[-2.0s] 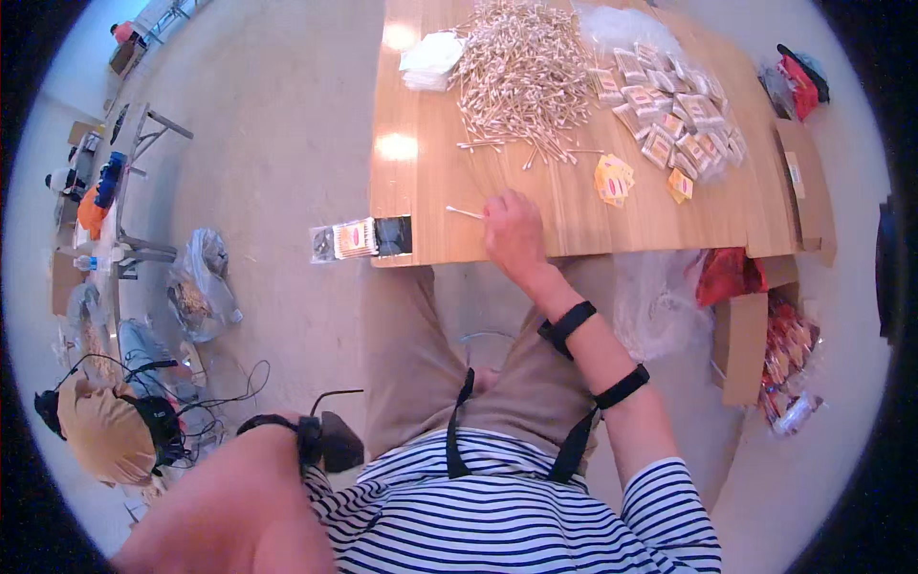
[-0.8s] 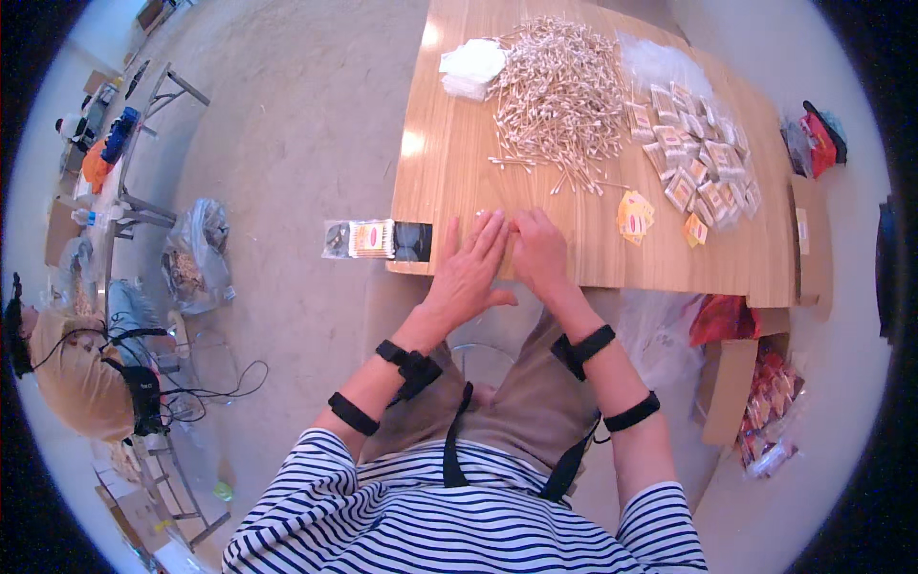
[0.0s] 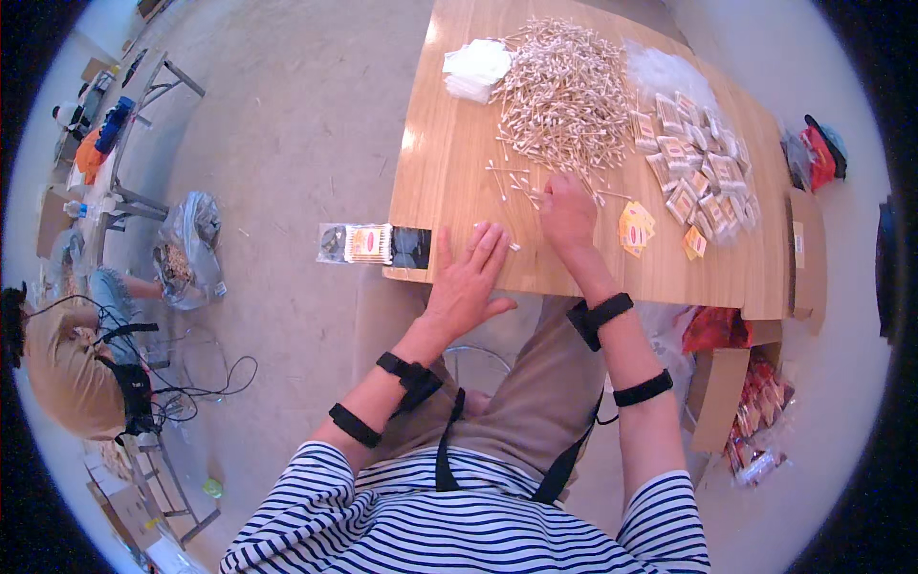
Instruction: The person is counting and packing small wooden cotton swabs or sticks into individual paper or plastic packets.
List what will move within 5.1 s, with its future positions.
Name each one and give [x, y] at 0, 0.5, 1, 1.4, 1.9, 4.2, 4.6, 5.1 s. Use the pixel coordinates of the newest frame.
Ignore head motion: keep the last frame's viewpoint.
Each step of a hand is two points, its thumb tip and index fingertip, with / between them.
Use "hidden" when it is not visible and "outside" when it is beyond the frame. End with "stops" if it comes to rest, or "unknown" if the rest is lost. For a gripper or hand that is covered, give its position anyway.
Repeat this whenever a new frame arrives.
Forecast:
right hand: [548, 195]/[549, 190] [532, 212]/[536, 213] [549, 224]/[552, 222] [511, 234]/[511, 232] [514, 213]/[515, 201] [527, 215]/[524, 205] [519, 224]/[520, 217] [514, 224]/[514, 214]

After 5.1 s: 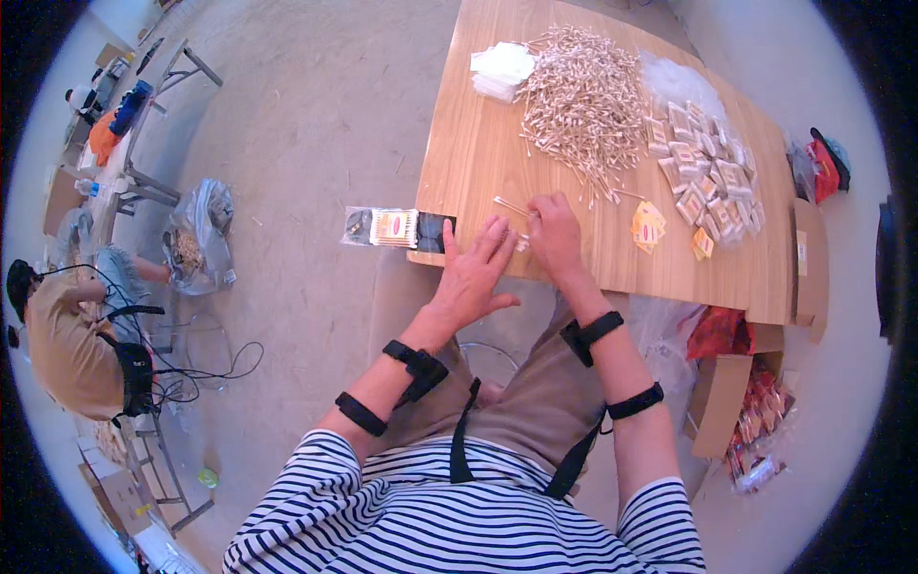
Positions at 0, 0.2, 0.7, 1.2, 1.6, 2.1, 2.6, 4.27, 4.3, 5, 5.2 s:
right hand: [532, 219]/[532, 209] [527, 240]/[540, 209] [509, 288]/[532, 217] [499, 284]/[516, 222] [497, 280]/[514, 222] [500, 267]/[512, 222] [496, 282]/[511, 222] [514, 261]/[524, 220] [523, 251]/[536, 218] [577, 199]/[581, 198] [573, 189]/[576, 187]

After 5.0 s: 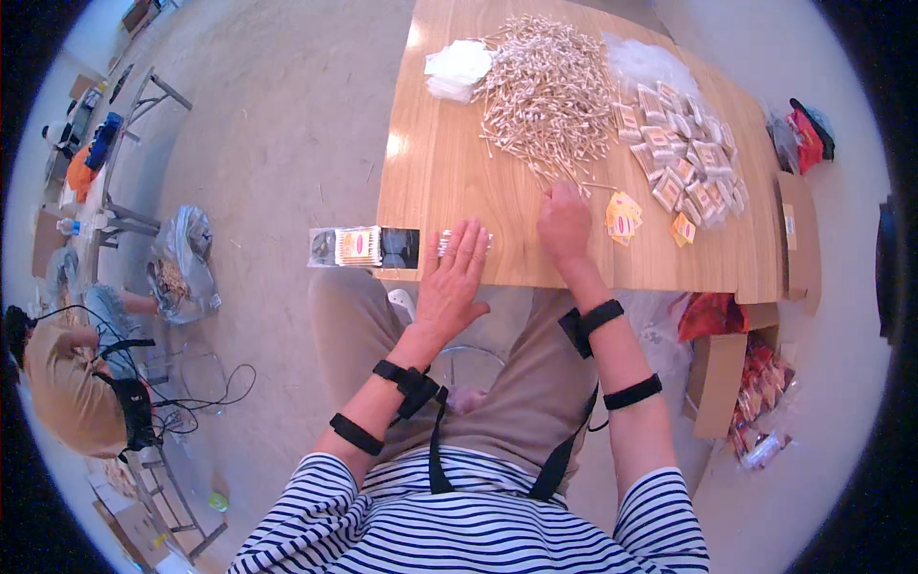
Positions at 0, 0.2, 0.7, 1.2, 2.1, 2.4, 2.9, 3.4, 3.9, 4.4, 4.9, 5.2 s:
right hand: [549, 196]/[552, 194] [544, 186]/[546, 184] [510, 215]/[515, 214] [489, 217]/[492, 215] [482, 211]/[481, 203] [510, 204]/[516, 201] [557, 195]/[559, 190] [501, 209]/[504, 204] [498, 214]/[497, 210] [555, 202]/[560, 195] [503, 220]/[503, 216] [531, 205]/[557, 185]

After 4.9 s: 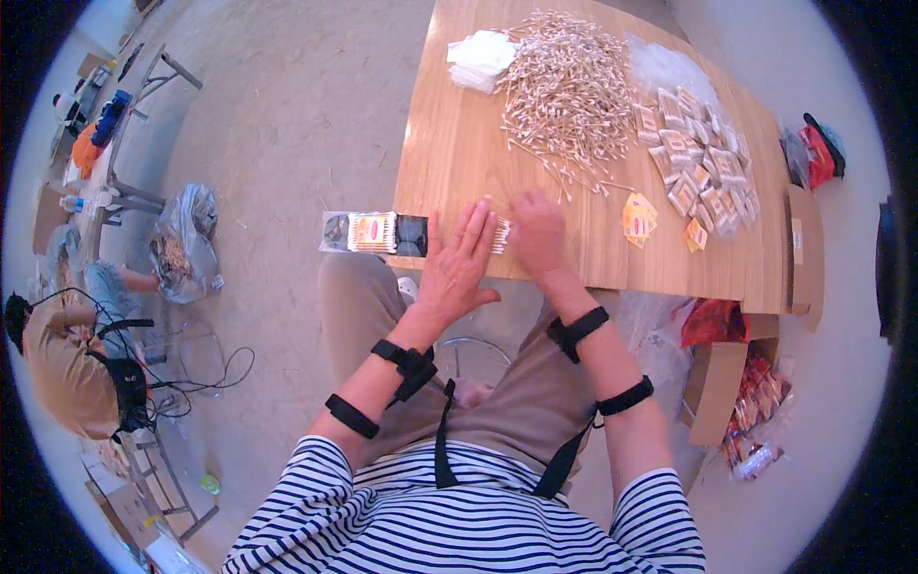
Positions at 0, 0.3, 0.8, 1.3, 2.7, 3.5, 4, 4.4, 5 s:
bunch of wooden cotton swabs: [489, 232] [492, 233] [493, 234] hidden [498, 236] [491, 234] [475, 237] [463, 236] [464, 236]
right hand: [519, 214]/[520, 209] [548, 200]/[575, 181] [562, 194]/[564, 182] [605, 188]/[608, 178] [515, 163]/[511, 155] [515, 249]/[535, 189] [483, 278]/[497, 211] [478, 277]/[485, 214] [471, 274]/[483, 214]

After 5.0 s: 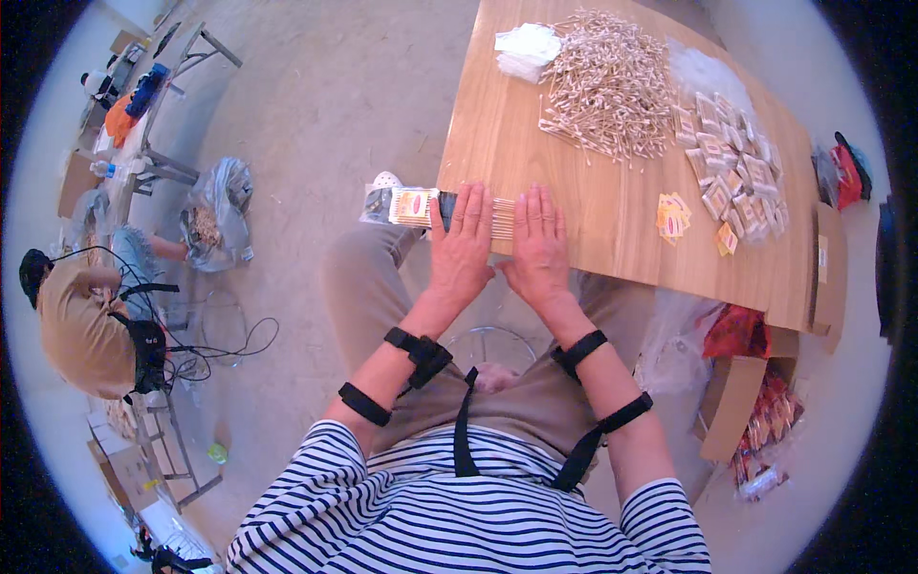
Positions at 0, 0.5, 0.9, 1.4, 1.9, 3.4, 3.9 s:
left hand: [492, 270]/[486, 195] [491, 260]/[494, 200] [492, 237]/[497, 196] [486, 248]/[495, 199] [473, 259]/[484, 202] [484, 244]/[494, 200] [480, 265]/[478, 198]

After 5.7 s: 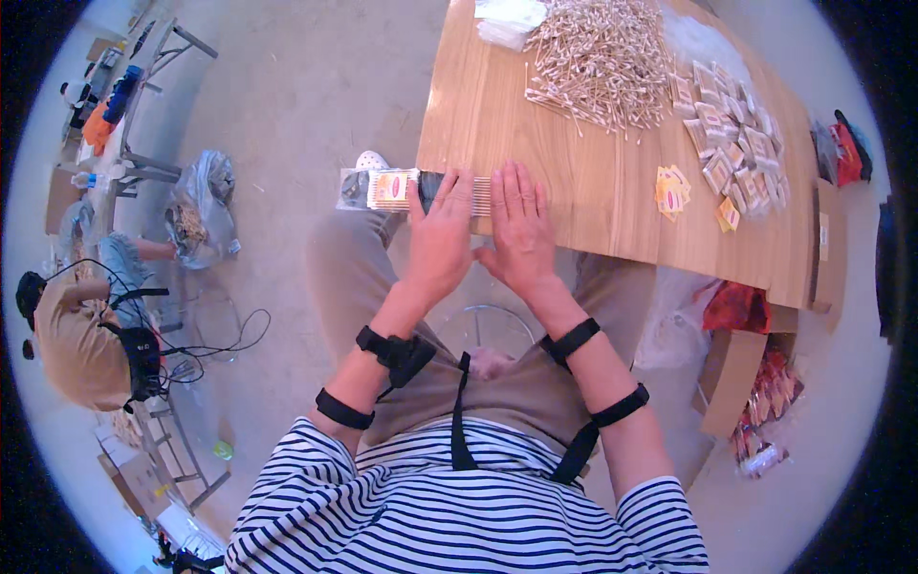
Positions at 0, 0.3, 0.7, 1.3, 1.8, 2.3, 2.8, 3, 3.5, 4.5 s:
left hand: [464, 225]/[466, 174] [446, 240]/[460, 198] [450, 239]/[467, 210] [451, 231]/[466, 205] [452, 225]/[468, 199] [449, 219]/[465, 196] [449, 214]/[465, 190] [448, 214]/[465, 190] [453, 213]/[470, 187] [473, 246]/[474, 185]

